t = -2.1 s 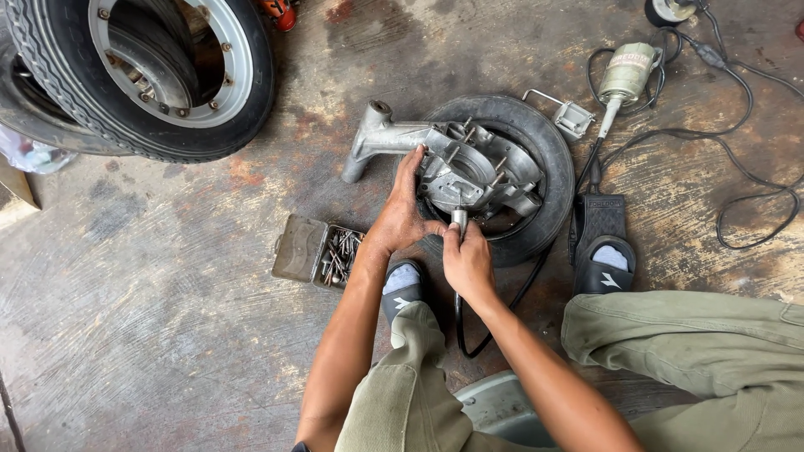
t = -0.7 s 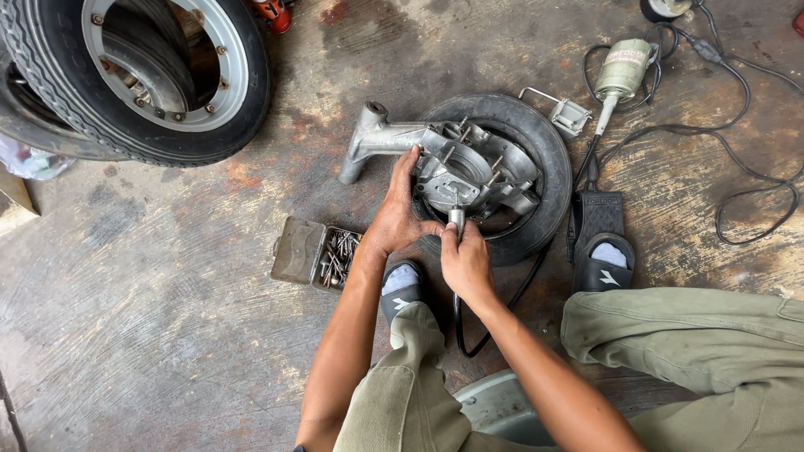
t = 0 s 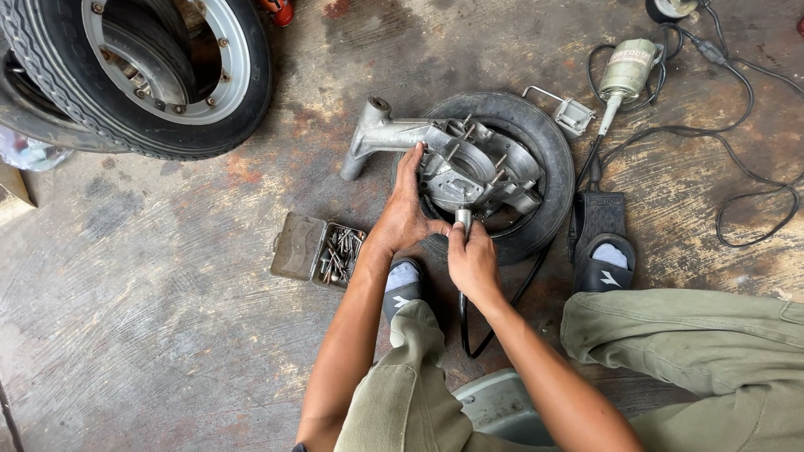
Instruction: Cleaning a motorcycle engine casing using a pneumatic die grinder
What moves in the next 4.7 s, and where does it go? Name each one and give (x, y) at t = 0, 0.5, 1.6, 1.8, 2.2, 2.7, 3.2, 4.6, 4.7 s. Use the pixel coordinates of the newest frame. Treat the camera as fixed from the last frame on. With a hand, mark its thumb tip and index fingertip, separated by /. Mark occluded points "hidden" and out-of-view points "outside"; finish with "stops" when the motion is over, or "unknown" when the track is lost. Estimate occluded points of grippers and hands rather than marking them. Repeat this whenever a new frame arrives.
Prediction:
die grinder handpiece with flexible shaft: (462, 225) (461, 224) (458, 223) (458, 222) (458, 222) (457, 220) (455, 220) (512, 211) (514, 204)
left hand: (457, 239)/(422, 143) (455, 237)/(423, 142) (454, 237)/(426, 144) (453, 237)/(425, 145) (454, 236)/(427, 145) (453, 235)/(425, 144) (452, 235)/(426, 144) (442, 221)/(433, 168) (442, 218)/(433, 165)
right hand: (459, 225)/(457, 236) (456, 224)/(455, 234) (455, 222)/(453, 232) (452, 222)/(452, 234) (453, 221)/(452, 232) (452, 221)/(450, 230) (452, 219)/(449, 227) (482, 208)/(498, 212) (484, 202)/(501, 205)

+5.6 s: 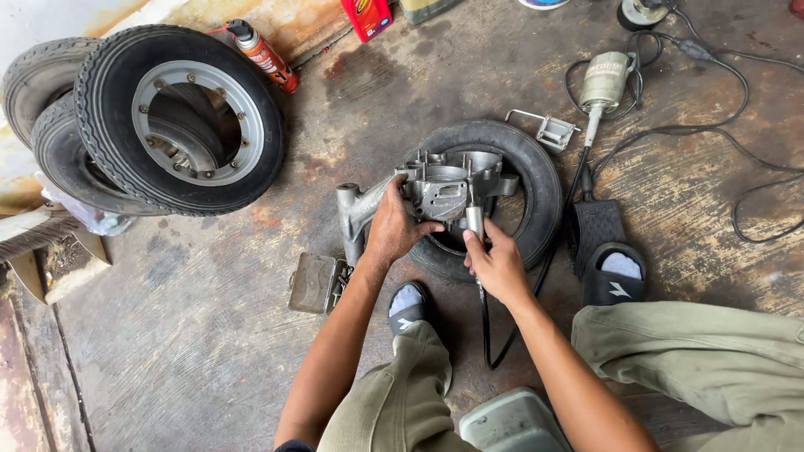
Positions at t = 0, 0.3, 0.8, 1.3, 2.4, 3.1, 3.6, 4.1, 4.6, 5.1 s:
die grinder handpiece with flexible shaft: (475, 223) (468, 229) (462, 232) (461, 231) (459, 232) (457, 232) (460, 231) (463, 231) stops
left hand: (443, 231)/(406, 178) (455, 247)/(401, 177) (455, 249)/(400, 178) (456, 247)/(401, 178) stops
right hand: (470, 234)/(468, 227) (463, 238)/(475, 226) (462, 234)/(469, 227) (460, 235)/(467, 228) (455, 235)/(464, 227) (452, 236)/(461, 226) (455, 235)/(464, 226) (457, 233)/(466, 225) stops

